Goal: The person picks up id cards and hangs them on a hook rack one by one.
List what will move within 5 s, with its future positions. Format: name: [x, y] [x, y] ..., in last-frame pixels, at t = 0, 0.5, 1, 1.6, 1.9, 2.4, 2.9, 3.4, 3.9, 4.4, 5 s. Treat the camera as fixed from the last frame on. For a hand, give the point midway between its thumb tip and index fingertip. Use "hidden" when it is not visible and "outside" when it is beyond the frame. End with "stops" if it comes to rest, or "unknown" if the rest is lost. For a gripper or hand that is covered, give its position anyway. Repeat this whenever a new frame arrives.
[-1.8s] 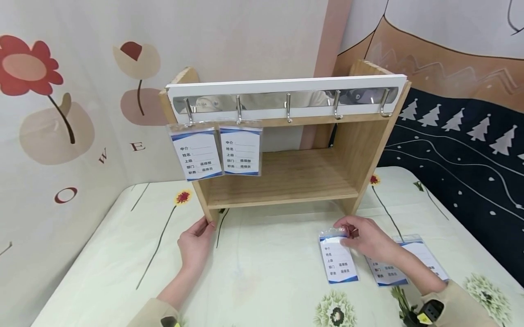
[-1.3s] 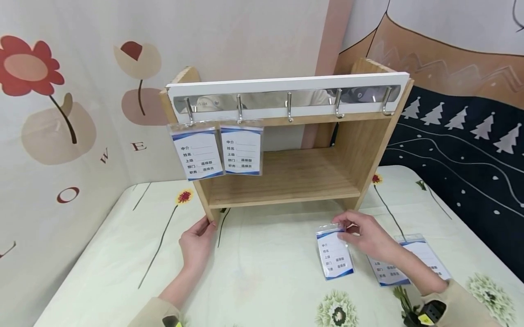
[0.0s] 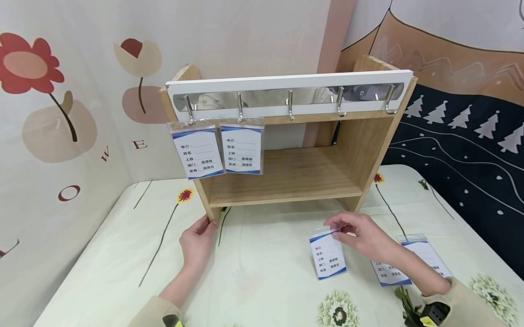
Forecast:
blue and white ID card: [327, 253] [319, 245] [315, 236] [310, 215] [304, 205] [295, 184] [292, 172] [288, 157] [290, 151] stops
right hand: [323, 231] [315, 227] [312, 216] [307, 194] [305, 186] [301, 165] [299, 152] [299, 138] [296, 124] stops

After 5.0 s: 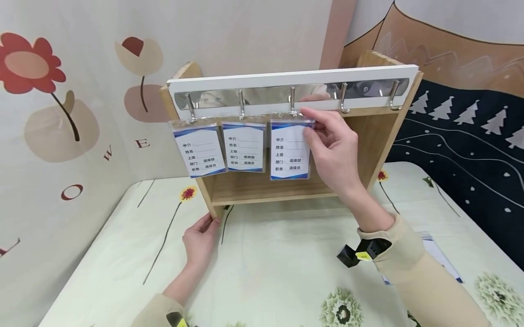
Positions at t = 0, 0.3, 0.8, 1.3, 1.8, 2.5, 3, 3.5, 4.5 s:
right hand: [298, 120] [311, 133] [328, 169] [328, 195] [328, 216] [352, 228] [364, 231] [372, 231] [381, 231]

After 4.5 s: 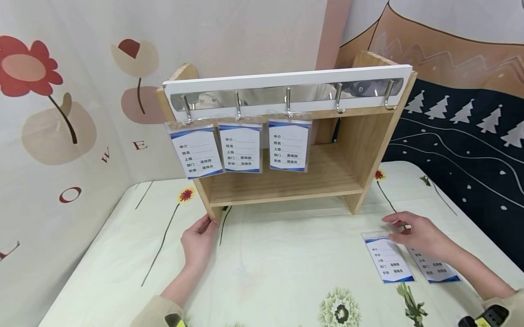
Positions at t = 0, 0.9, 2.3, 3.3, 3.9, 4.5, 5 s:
blue and white ID card: [388, 257] [388, 257] [389, 257] [388, 258] [388, 254] [384, 251] [376, 243]
right hand: [379, 230] [380, 232] [378, 238] [378, 240] [378, 233] [376, 228] [372, 221]

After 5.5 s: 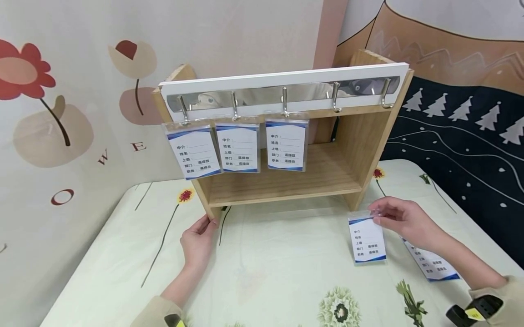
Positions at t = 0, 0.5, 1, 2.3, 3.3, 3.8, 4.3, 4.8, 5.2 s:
blue and white ID card: [368, 237] [361, 225] [353, 209] [343, 157] [339, 142] [340, 145] [335, 144] [335, 139] [333, 139]
right hand: [366, 214] [361, 202] [354, 186] [350, 128] [346, 111] [347, 110] [341, 113] stops

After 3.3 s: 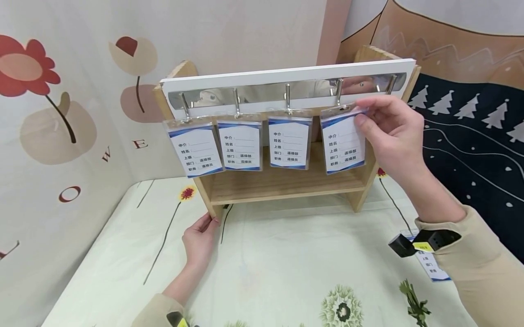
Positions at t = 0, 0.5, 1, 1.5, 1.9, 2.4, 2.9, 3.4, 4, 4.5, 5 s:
blue and white ID card: [343, 140] [343, 143] [338, 142] [338, 138] [337, 137] stops
right hand: [350, 109] [351, 107] [345, 111] [344, 109] [344, 110] [345, 117] [355, 129] [368, 140] [383, 158] [392, 183] [397, 200]

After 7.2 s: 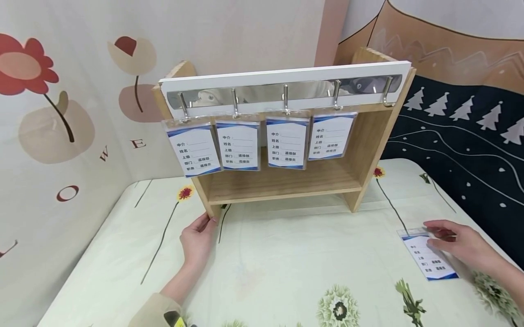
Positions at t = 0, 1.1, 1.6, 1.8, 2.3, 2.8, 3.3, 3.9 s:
blue and white ID card: [429, 255] [427, 256] [426, 258] [424, 257] [421, 252] [419, 250] [413, 245] [408, 242]
right hand: [420, 233] [411, 234] [411, 237] [409, 236] [409, 230] [409, 226] [407, 222] [404, 219]

